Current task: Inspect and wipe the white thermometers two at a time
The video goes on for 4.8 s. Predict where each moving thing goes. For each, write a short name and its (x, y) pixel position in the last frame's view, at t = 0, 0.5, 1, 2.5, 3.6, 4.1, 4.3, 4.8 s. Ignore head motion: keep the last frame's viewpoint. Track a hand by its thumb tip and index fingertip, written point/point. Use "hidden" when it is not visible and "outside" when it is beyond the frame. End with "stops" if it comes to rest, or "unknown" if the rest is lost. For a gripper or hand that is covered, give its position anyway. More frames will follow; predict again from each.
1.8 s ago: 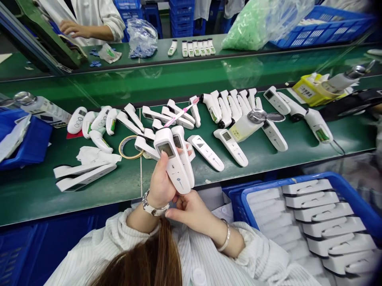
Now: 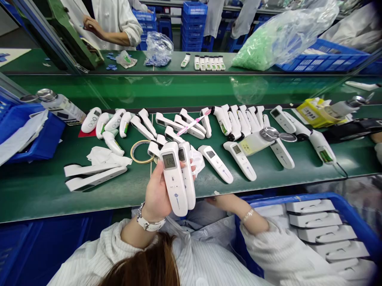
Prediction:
white infrared thermometer: (174, 180) (187, 190) (193, 192) (189, 191) (189, 193) (190, 184) (192, 186) (190, 187)
white infrared thermometer: (188, 176) (208, 180) (211, 190) (208, 192) (206, 193) (201, 184) (204, 186) (202, 187)
left hand: (160, 158)/(184, 165) (173, 167)/(201, 172) (183, 168)/(201, 169) (174, 164)/(198, 166) (181, 167)/(203, 168) (189, 171)/(189, 158) (193, 175)/(191, 158) (191, 178)/(196, 167)

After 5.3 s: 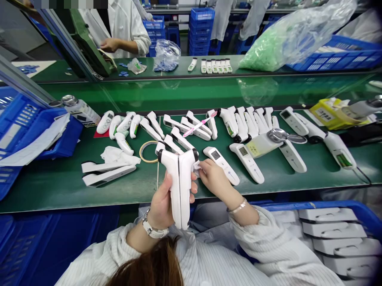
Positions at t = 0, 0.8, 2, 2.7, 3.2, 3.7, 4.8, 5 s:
white infrared thermometer: (173, 186) (187, 191) (197, 200) (198, 200) (198, 190) stops
white infrared thermometer: (186, 187) (199, 192) (208, 208) (210, 202) (210, 196) (208, 189) stops
white wiping cloth: (198, 168) (280, 135) (205, 173) (210, 160) stops
left hand: (174, 171)/(188, 167) (188, 174)/(199, 173) (196, 176)/(214, 187) (197, 181)/(211, 177) (201, 178)/(210, 173) (202, 182)/(205, 172) (203, 185)/(199, 167) (202, 185)/(197, 166)
right hand: (202, 169)/(195, 164) (285, 134)/(276, 134) (212, 178)/(205, 176) (225, 157)/(221, 143) (210, 213)/(203, 179) (206, 208)/(207, 175) (206, 207)/(201, 181) (204, 203)/(200, 183)

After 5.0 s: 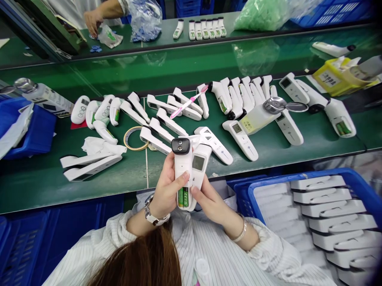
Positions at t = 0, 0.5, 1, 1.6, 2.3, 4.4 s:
white infrared thermometer: (183, 173) (183, 172) (184, 173) (184, 172) (184, 169) outside
white infrared thermometer: (198, 173) (208, 163) (202, 163) (204, 166) (200, 166) outside
left hand: (188, 169)/(182, 149) (188, 168)/(182, 148) (189, 167)/(190, 158) (179, 161)/(192, 155) (179, 160)/(186, 150) (235, 162)/(231, 145)
right hand: (192, 187)/(188, 167) (209, 175)/(205, 155) (196, 183)/(202, 160) (201, 177)/(199, 169) (204, 174)/(197, 161) outside

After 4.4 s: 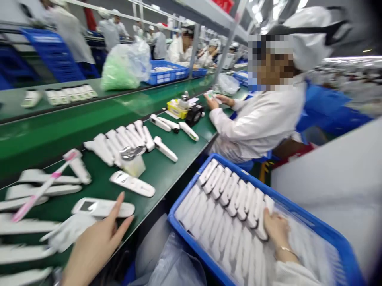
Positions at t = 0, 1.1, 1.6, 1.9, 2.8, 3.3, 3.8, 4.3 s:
white infrared thermometer: (103, 208) outside outside outside outside outside outside outside
white infrared thermometer: (133, 184) (100, 243) (90, 258) (94, 249) (80, 272) (81, 275) (91, 255) (81, 273)
left hand: (127, 215)/(123, 196) outside/(60, 267) outside/(51, 282) outside/(62, 272) outside/(33, 243) outside/(61, 244) outside/(24, 259) outside/(28, 259)
right hand: (266, 202)/(265, 203) (83, 280)/(85, 251) outside/(62, 282) outside/(69, 274) outside outside outside/(75, 265) outside/(70, 280)

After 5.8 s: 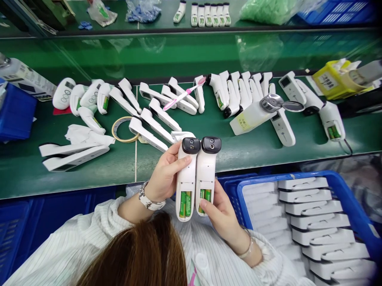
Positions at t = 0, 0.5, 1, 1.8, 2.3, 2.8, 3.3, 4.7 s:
white infrared thermometer: (187, 179) (181, 178) (180, 174) (206, 175) outside outside hidden hidden
white infrared thermometer: (207, 175) (205, 178) (203, 172) (215, 170) outside outside hidden hidden
white infrared thermometer: (147, 135) (147, 135) (147, 135) (147, 135) (147, 135) (147, 135) (147, 135) (179, 162)
white infrared thermometer: (156, 126) (156, 126) (156, 126) (156, 126) (156, 126) (156, 126) (156, 126) (202, 163)
left hand: (192, 155)/(194, 142) (179, 141)/(193, 150) (171, 142)/(183, 138) (208, 214)/(245, 234) unknown
right hand: (201, 199)/(200, 180) (211, 193)/(200, 176) (203, 186)/(207, 163) (213, 179)/(205, 181) outside outside (189, 148)/(184, 134) (217, 167)/(203, 141)

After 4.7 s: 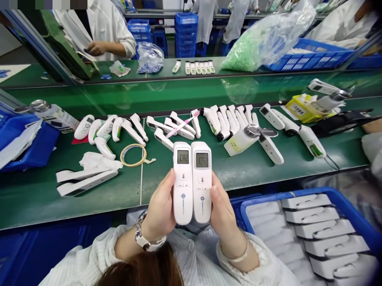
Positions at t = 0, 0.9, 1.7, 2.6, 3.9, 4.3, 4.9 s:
white infrared thermometer: (183, 183) (182, 182) (185, 186) (160, 180) hidden hidden hidden
white infrared thermometer: (202, 182) (202, 188) (210, 178) (178, 181) hidden hidden hidden
white wiping cloth: hidden hidden (196, 167) (186, 163) (255, 127) stops
left hand: (176, 169)/(191, 166) (191, 180)/(191, 173) (172, 170)/(192, 174) (150, 164)/(171, 168) unknown
right hand: (214, 184)/(201, 163) (202, 189)/(202, 168) (193, 190)/(210, 160) (189, 168)/(182, 157) (253, 128)/(252, 128) (259, 127)/(253, 126) (260, 127)/(253, 126)

